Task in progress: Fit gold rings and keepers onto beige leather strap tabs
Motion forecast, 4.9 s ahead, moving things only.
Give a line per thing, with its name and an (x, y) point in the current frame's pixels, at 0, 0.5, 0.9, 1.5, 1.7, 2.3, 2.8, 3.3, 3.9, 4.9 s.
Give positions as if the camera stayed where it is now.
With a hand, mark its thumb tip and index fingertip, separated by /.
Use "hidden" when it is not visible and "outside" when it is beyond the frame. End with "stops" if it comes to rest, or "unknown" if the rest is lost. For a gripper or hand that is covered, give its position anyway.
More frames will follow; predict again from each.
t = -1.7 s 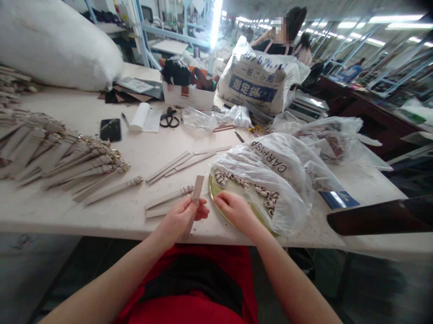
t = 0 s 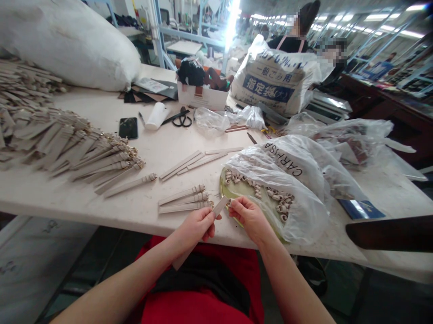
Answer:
beige leather strap tab: (201, 232) (202, 246) (203, 251) (204, 252) (202, 246) (199, 248) (198, 253) (204, 238) (209, 229) (204, 239)
small beige keeper loop: (229, 203) (230, 210) (229, 212) (230, 214) (230, 215) (228, 218) (216, 235) hidden hidden hidden
gold metal ring: hidden hidden hidden hidden hidden hidden hidden hidden (241, 214) (228, 219)
left hand: (217, 214)/(220, 221) (217, 224)/(224, 229) (218, 233)/(227, 231) (219, 225)/(229, 233) (219, 223)/(225, 229) (220, 229)/(221, 238) (216, 240)/(216, 249) (219, 227)/(222, 230) (225, 223)/(224, 224) (217, 232)/(215, 240)
right hand: (232, 202)/(233, 207) (234, 209)/(232, 207) (232, 211)/(230, 210) (233, 213)/(230, 212) (234, 213)/(231, 212) (231, 216)/(229, 215) (223, 235)/(220, 233) (239, 219)/(236, 219) (243, 218)/(243, 219) (228, 220)/(228, 214)

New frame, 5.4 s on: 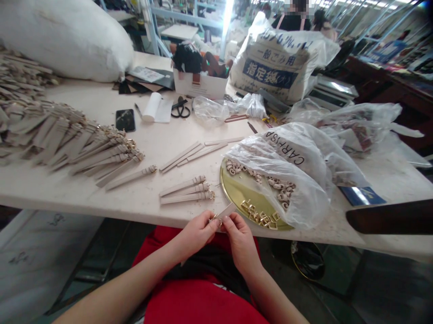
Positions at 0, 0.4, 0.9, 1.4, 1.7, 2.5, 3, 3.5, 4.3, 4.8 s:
beige leather strap tab: (208, 229) (211, 227) (211, 229) (215, 229) (215, 229) (217, 226) (215, 213) (215, 209) (213, 221) (212, 221)
gold metal ring: (218, 221) (215, 223) (217, 225) (220, 227) (222, 229) (220, 222) hidden hidden hidden (218, 217)
small beige keeper loop: hidden hidden hidden hidden hidden hidden (266, 188) (250, 197) (229, 220) (224, 220)
left hand: (221, 221)/(216, 227) (220, 225)/(214, 232) (220, 230)/(215, 237) (219, 230)/(216, 238) (222, 231)/(218, 237) (223, 228)/(216, 234) (228, 213)/(226, 220) (228, 204)/(225, 211) (228, 221)/(223, 230) (220, 222)/(221, 214)
right hand: (224, 219)/(221, 219) (222, 223)/(223, 224) (222, 227)/(223, 232) (224, 228)/(227, 234) (225, 229)/(227, 234) (228, 226)/(228, 228) (263, 193)/(260, 196) (255, 193)/(253, 199) (231, 214)/(222, 218) (239, 211)/(229, 222)

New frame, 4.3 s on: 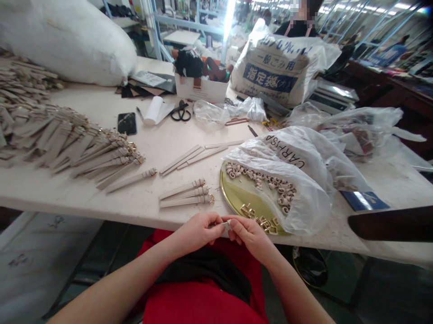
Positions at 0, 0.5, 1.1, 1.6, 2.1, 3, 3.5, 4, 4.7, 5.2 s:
beige leather strap tab: (212, 226) (211, 225) (212, 231) (216, 233) (214, 238) (194, 200) (173, 185) hidden hidden hidden
bunch of three beige straps with gold rings: (185, 195) (185, 195) (185, 195) (185, 195) (185, 195) (190, 191) (170, 178) hidden hidden hidden
beige leather strap tab: (224, 145) (224, 145) (224, 145) (224, 145) (224, 145) (224, 145) (224, 145) (224, 145) (226, 136) (208, 209)
gold metal ring: hidden (217, 222) (224, 229) (237, 226) (231, 241) (210, 202) (187, 186) hidden hidden hidden
small beige keeper loop: (228, 225) (223, 225) (224, 236) (226, 229) (222, 239) (204, 201) (182, 185) hidden hidden hidden
left hand: (227, 226)/(222, 235) (219, 227)/(221, 219) (221, 232)/(216, 232) (223, 239)/(219, 236) (222, 244)/(222, 242) (190, 200)/(196, 186) (162, 178)/(170, 175) unknown
right hand: (230, 219)/(221, 223) (239, 216)/(228, 227) (225, 233)/(223, 235) (227, 226)/(231, 224) (222, 238)/(221, 239) (222, 218)/(225, 200) (215, 220)/(213, 210) (216, 215)/(214, 210) (219, 217)/(215, 211) (274, 183)/(272, 182)

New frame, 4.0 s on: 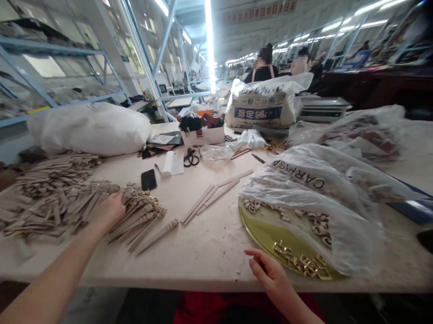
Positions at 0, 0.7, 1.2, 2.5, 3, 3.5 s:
beige leather strap tab: (235, 177) (238, 172) (243, 261) (241, 304) (251, 293) (249, 292)
small beige keeper loop: hidden hidden (300, 209) (279, 264) (278, 274) (264, 279)
right hand: (250, 262)/(245, 255) (254, 266)/(247, 257) (301, 210)/(299, 209) (283, 261)/(277, 256) (277, 275)/(275, 270) (275, 274)/(275, 275)

